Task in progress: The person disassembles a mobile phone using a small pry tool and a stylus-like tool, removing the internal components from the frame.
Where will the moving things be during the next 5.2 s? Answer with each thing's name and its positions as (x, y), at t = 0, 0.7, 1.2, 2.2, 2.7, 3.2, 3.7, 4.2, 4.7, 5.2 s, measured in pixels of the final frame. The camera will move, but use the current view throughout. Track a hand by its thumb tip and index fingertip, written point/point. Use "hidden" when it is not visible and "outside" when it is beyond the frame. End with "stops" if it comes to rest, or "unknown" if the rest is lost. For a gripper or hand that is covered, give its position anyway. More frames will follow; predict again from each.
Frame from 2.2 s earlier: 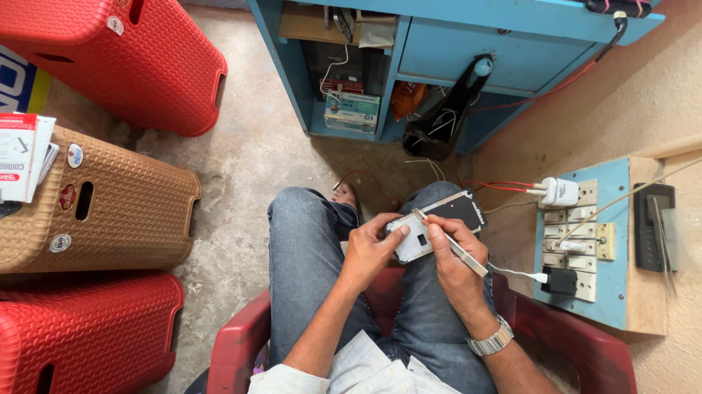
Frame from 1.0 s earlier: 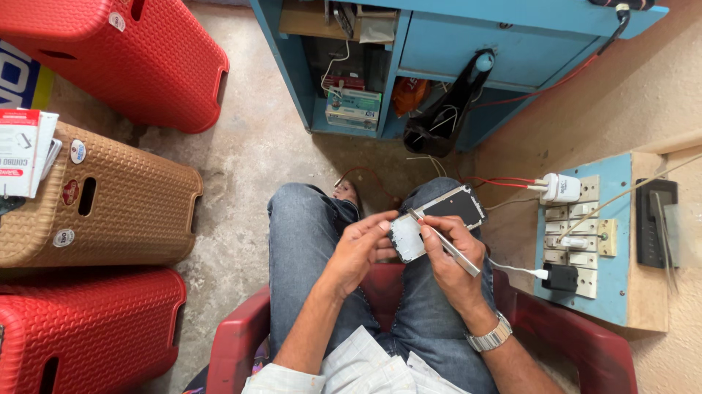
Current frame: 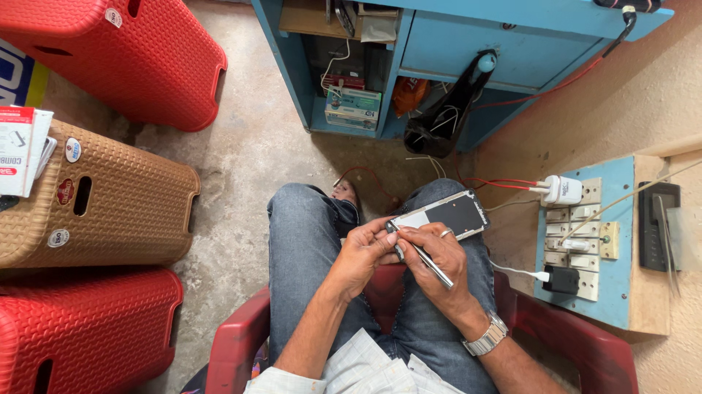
silver and black phone frame: (438, 222) (439, 223) (437, 220) (431, 227) (427, 229) (426, 228) (425, 229) (429, 222) stops
slim metal cutter blade tool: (427, 259) (430, 258) (436, 257) (474, 243) (484, 240) (481, 239) (461, 243) (432, 257) (426, 253) (437, 255)
right hand: (401, 242)/(403, 231) (407, 239)/(409, 229) (414, 236)/(416, 225) (454, 221)/(456, 214) (473, 216)/(478, 208) (465, 217)/(470, 209) (443, 224)/(447, 215) (413, 235)/(417, 225) stops

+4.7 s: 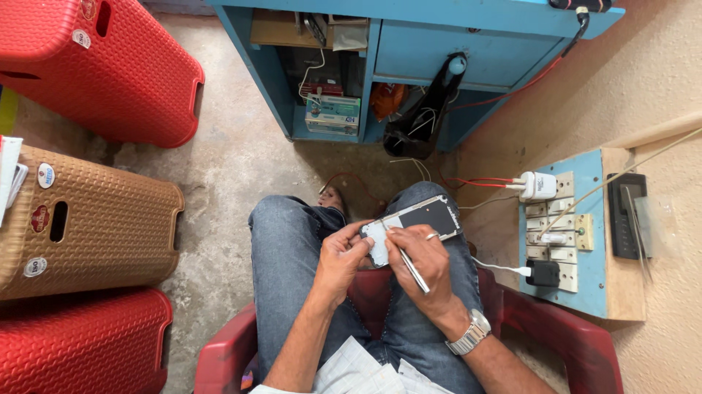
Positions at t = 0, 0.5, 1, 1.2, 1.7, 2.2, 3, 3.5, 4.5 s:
slim metal cutter blade tool: (407, 259) (417, 260) (416, 257) (397, 264) (425, 252) (420, 252) (413, 260) (402, 262) (405, 259)
right hand: (392, 242)/(395, 234) (395, 240)/(397, 232) (398, 237)/(400, 229) (382, 244)/(383, 237) (408, 232)/(409, 224) (405, 232)/(407, 222) (395, 237)/(397, 229) (379, 244)/(379, 236) (381, 243)/(382, 234)

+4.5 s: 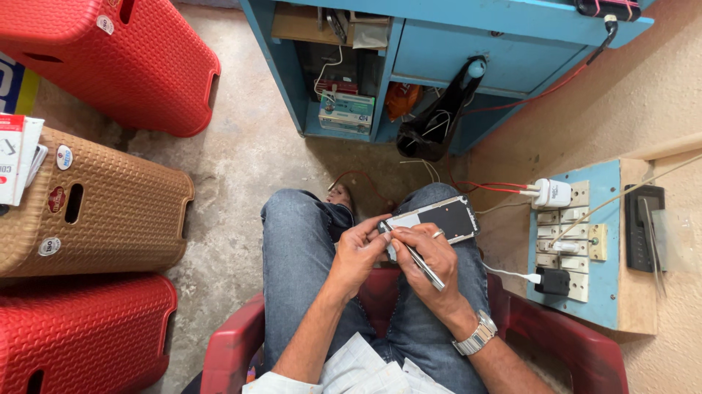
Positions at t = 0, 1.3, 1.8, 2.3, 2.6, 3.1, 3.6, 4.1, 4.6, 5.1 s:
silver and black phone frame: (428, 227) (429, 238) (429, 238) (427, 238) (426, 240) (426, 246) (436, 260) stops
slim metal cutter blade tool: (418, 259) (417, 251) (420, 251) (432, 256) (465, 260) (495, 258) (466, 245) (464, 251) (454, 254) (453, 254)
left hand: (387, 234)/(392, 218) (395, 238)/(397, 210) (394, 238)/(398, 212) (395, 239)/(397, 216) (395, 241)/(396, 218) (399, 258)/(405, 230) (440, 274)/(434, 273) (426, 240)/(422, 236) stops
right hand: (394, 242)/(396, 233) (394, 236)/(396, 225) (394, 239)/(396, 226) (413, 236)/(416, 226) (448, 238)/(452, 230) (478, 235)/(482, 226) (447, 224)/(449, 212) (446, 231)/(450, 222) (435, 234)/(439, 224) (432, 233)/(436, 225)

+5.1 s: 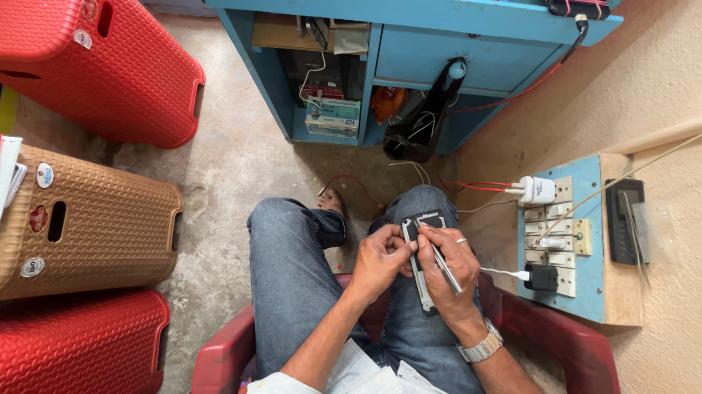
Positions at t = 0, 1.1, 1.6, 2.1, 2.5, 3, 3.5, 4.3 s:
silver and black phone frame: (424, 262) (426, 260) (425, 261) (427, 266) (430, 266) (440, 308) (430, 269) (429, 269)
slim metal cutter blade tool: (440, 258) (429, 261) (438, 257) (445, 245) (459, 247) (467, 293) (459, 249) (447, 267)
left hand: (414, 243)/(412, 239) (411, 243)/(412, 239) (414, 239)/(412, 240) (412, 242)/(414, 235) (416, 244)/(415, 236) (422, 259)/(413, 259) (361, 205)/(357, 215) (420, 252)/(416, 244)
right hand: (419, 238)/(423, 230) (413, 243)/(416, 232) (415, 240)/(414, 228) (421, 234)/(418, 221) (435, 233)/(432, 223) (448, 273)/(446, 262) (438, 232)/(439, 221) (426, 248)/(429, 239)

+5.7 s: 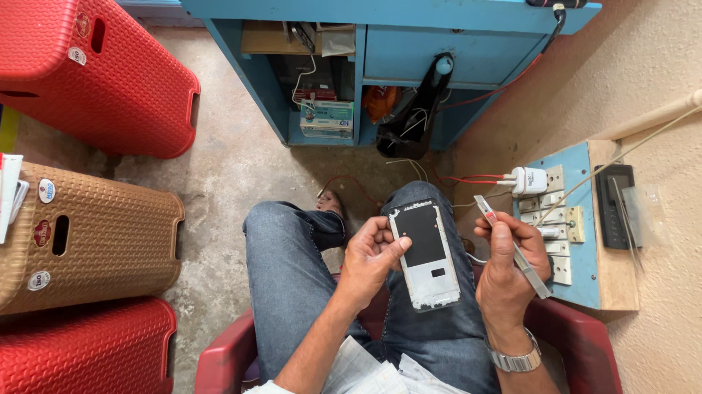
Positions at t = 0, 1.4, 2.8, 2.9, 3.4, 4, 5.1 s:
silver and black phone frame: (423, 254) (417, 248) (419, 256) (418, 259) (413, 259) (413, 259) (424, 281)
slim metal cutter blade tool: (512, 246) (442, 240) (482, 207) (470, 198) (437, 209) (450, 202) (440, 225)
left hand: (406, 241)/(403, 227) (408, 241)/(400, 231) (401, 243)/(398, 232) (401, 243)/(400, 232) (398, 240)/(399, 230) (398, 238)/(399, 228) (412, 265)/(409, 254)
right hand: (501, 226)/(499, 217) (422, 221)/(425, 213) (462, 187)/(459, 187) (457, 187)/(454, 183) (422, 207)/(425, 202) (428, 199)/(430, 202) (439, 235)/(445, 228)

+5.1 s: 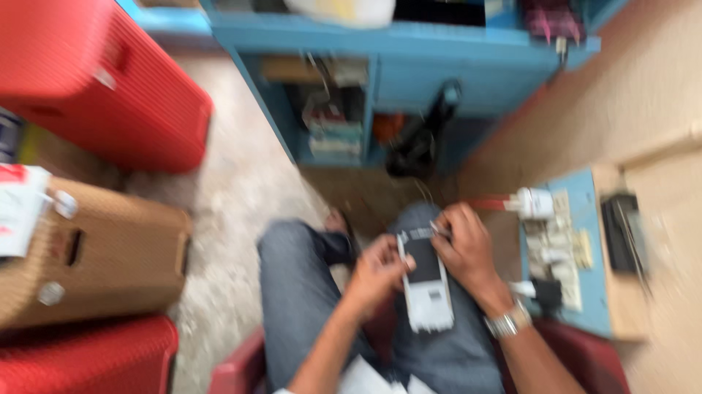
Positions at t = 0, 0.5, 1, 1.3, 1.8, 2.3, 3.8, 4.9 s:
silver and black phone frame: (424, 279) (461, 358) (455, 361) (419, 281) (412, 260) (409, 254) (424, 247) (393, 251)
slim metal cutter blade tool: (442, 224) (532, 311) (513, 354) (456, 259) (438, 250) (430, 248) (494, 245) (447, 261)
left hand: (413, 263)/(410, 252) (451, 364)/(445, 350) (443, 350)/(438, 347) (398, 269)/(396, 258) (396, 248)/(392, 232) (395, 242)/(393, 226) (404, 257)/(410, 238) (381, 242)/(384, 234)
right hand: (441, 234)/(447, 228) (521, 315)/(511, 323) (516, 317)/(487, 316) (441, 250)/(440, 238) (422, 236)/(423, 223) (416, 234)/(415, 220) (476, 232)/(482, 213) (425, 245)/(426, 232)

